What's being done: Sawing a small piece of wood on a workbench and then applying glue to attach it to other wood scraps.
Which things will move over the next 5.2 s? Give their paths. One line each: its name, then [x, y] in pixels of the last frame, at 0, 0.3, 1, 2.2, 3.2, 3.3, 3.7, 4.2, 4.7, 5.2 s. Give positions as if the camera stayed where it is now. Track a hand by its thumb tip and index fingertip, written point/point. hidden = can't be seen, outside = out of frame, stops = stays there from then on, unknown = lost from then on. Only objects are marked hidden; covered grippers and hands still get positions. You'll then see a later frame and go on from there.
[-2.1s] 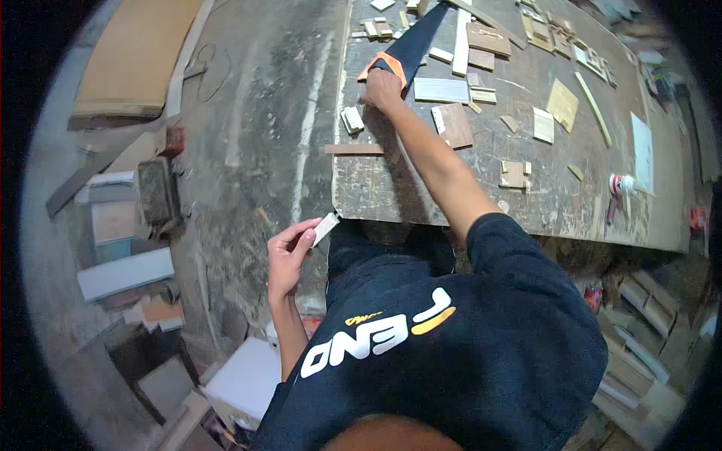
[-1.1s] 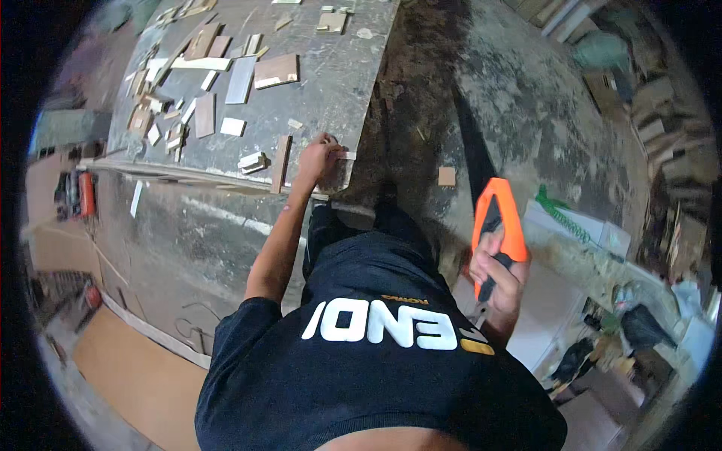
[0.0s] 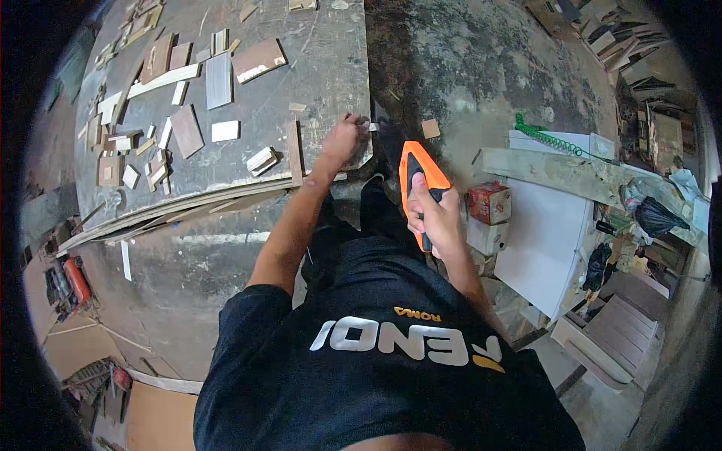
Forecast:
hand saw with orange handle: [411, 167] [408, 158] [412, 149] [405, 145] [406, 137] [404, 136] [391, 137] [392, 132] [393, 138] [399, 128]
right hand: [416, 174]/[416, 196] [419, 165]/[419, 188] [414, 148]/[415, 164] [407, 136]/[412, 156] [413, 142]/[417, 155] [409, 140]/[412, 152] [388, 141]/[393, 153] [393, 130]/[394, 139] [396, 135]/[400, 148] [404, 117]/[417, 139]

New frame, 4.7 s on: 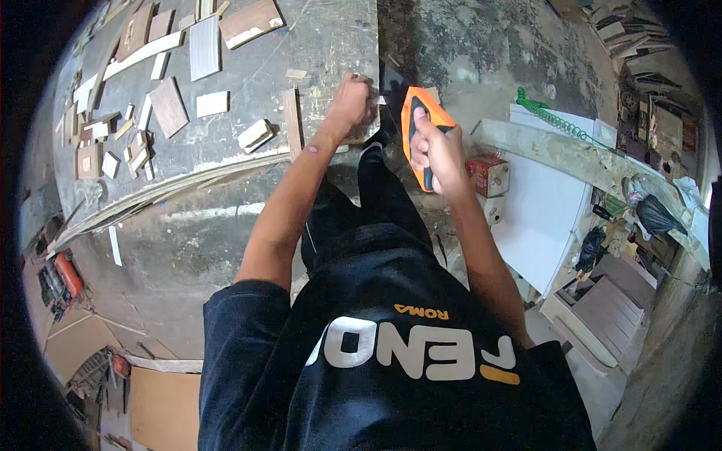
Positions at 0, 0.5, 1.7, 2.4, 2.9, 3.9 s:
hand saw with orange handle: [413, 114] [421, 104] [422, 118] [417, 118] [419, 98] [411, 121]
left hand: [366, 100]/[370, 86] [367, 99]/[372, 96] [372, 102]/[366, 96] [367, 82]/[370, 69] [371, 86]/[369, 75] [369, 85]/[369, 78]
right hand: [417, 110]/[419, 126] [427, 91]/[440, 117] [420, 121]/[425, 139] [414, 124]/[413, 140] [421, 89]/[433, 113] [410, 130]/[415, 146]

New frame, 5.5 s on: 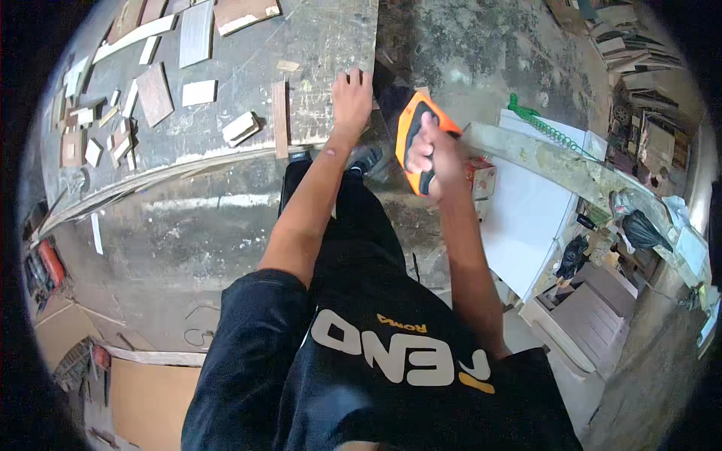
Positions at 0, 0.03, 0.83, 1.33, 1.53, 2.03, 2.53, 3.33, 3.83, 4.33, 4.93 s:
hand saw with orange handle: [413, 118] [414, 120] [447, 125] [340, 52] [266, 95] [233, 78] [237, 66] [227, 80] stops
small pale wood strip: hidden hidden [364, 106] [308, 137] [294, 176] [258, 173] [132, 160] hidden hidden hidden hidden
left hand: [364, 87]/[364, 79] [365, 88]/[365, 79] [357, 118]/[354, 108] [302, 160]/[287, 145] [294, 192]/[284, 175] [257, 182]/[254, 179] [136, 153]/[128, 157] [123, 100]/[122, 96] [120, 102]/[111, 96] [113, 120]/[110, 119] [144, 101]/[144, 95]
right hand: [417, 118]/[419, 133] [421, 118]/[422, 132] [463, 151]/[460, 171] [405, 133]/[419, 130] [356, 117]/[358, 111] [317, 92]/[311, 91] [333, 81]/[315, 76] [328, 107]/[333, 102] [423, 102]/[424, 102] [470, 98]/[473, 98] [468, 133]/[468, 134]

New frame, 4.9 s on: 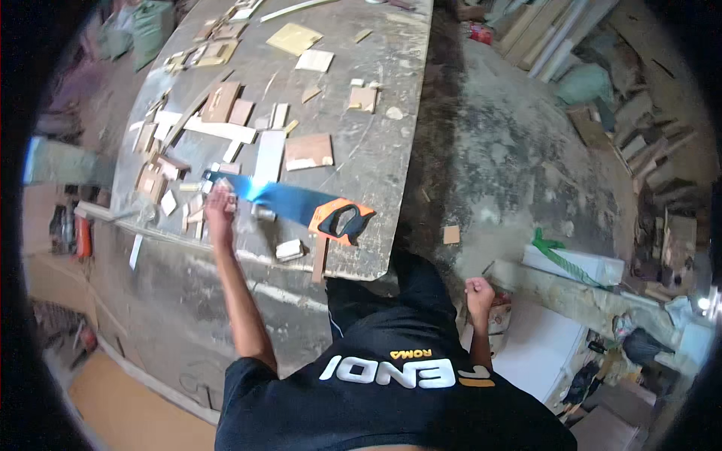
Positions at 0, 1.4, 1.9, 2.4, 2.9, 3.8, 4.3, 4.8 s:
short pale wood block: [226, 187] [374, 129] [371, 122] [365, 130] [368, 127] [361, 124] stops
left hand: [228, 187]/[229, 181] [380, 131]/[373, 134] [372, 122]/[368, 126] [366, 128]/[362, 133] [366, 124]/[366, 132] [361, 121]/[355, 129] [355, 116]/[349, 122] [359, 121]/[349, 130]
right hand: [472, 282]/[471, 284] [475, 133]/[467, 126] [476, 102]/[470, 102] [467, 85]/[463, 88] [456, 64]/[452, 67] [377, 79]/[371, 82] [382, 72]/[379, 76] outside

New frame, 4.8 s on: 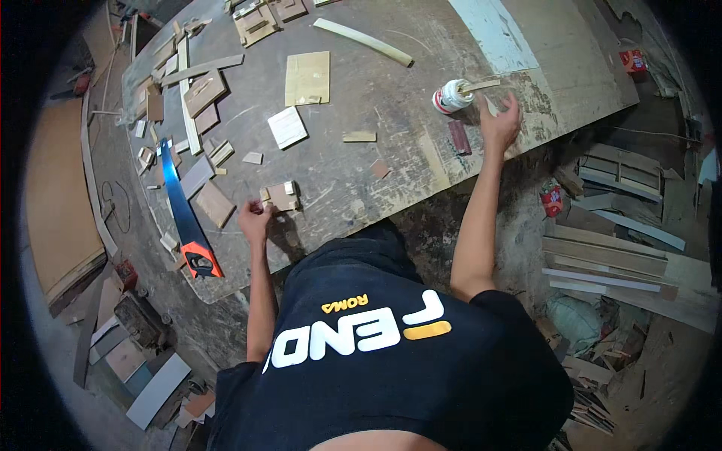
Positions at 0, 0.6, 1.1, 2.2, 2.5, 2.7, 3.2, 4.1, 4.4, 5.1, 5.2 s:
short pale wood block: [266, 205] [266, 229] [263, 234] [264, 202] [242, 241] [238, 254] [242, 252] [259, 259] [248, 266] [239, 257] [240, 257]
glue-coated spreader stick: [481, 86] [481, 83] [496, 83] [382, 194] [325, 251] [305, 262] [338, 284] [329, 303] [314, 295] [304, 299] [307, 303]
left hand: [269, 207]/[258, 204] [268, 230]/[262, 225] [265, 234]/[257, 229] [251, 212]/[260, 180] [230, 246]/[240, 210] [227, 260]/[237, 224] [230, 259]/[238, 223] [243, 266]/[256, 228] [237, 274]/[247, 240] [227, 265]/[236, 234] [227, 263]/[236, 233]
right hand: [482, 97]/[505, 96] [488, 75]/[491, 85] [516, 76]/[516, 89] [442, 243]/[419, 238] [395, 286]/[380, 297] [381, 295]/[368, 305] [412, 323]/[398, 326] [396, 350]/[382, 342] [386, 332]/[378, 343] [380, 347]/[381, 346] [377, 349]/[379, 345]

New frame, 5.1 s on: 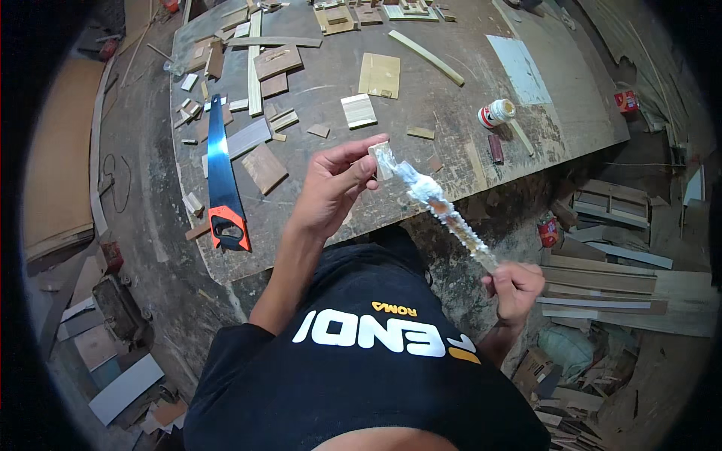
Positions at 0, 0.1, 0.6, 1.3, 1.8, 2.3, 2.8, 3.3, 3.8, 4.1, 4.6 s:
short pale wood block: [382, 160] [382, 160] [376, 161] [369, 166] stops
glue-coated spreader stick: [442, 210] [452, 209] [446, 220] [439, 217] [439, 211] [434, 208] [429, 210] [432, 222] [441, 209] [432, 214] [440, 201]
left hand: [370, 162]/[382, 139] [370, 161]/[381, 139] [365, 161]/[375, 138] [355, 170]/[367, 140] [356, 171]/[370, 142] [357, 168]/[377, 146] [353, 166]/[371, 145] [351, 166]/[369, 146] [355, 168]/[374, 149] [356, 169]/[375, 150] [357, 166]/[372, 145]
right hand: [497, 268]/[488, 278] [497, 268]/[490, 273] [491, 277]/[495, 275] [491, 262]/[479, 286] [493, 253]/[482, 280] [491, 246]/[481, 273] [488, 246]/[479, 273] [486, 249]/[480, 273] [493, 245]/[486, 272] [486, 247]/[479, 273] [489, 237]/[482, 266]

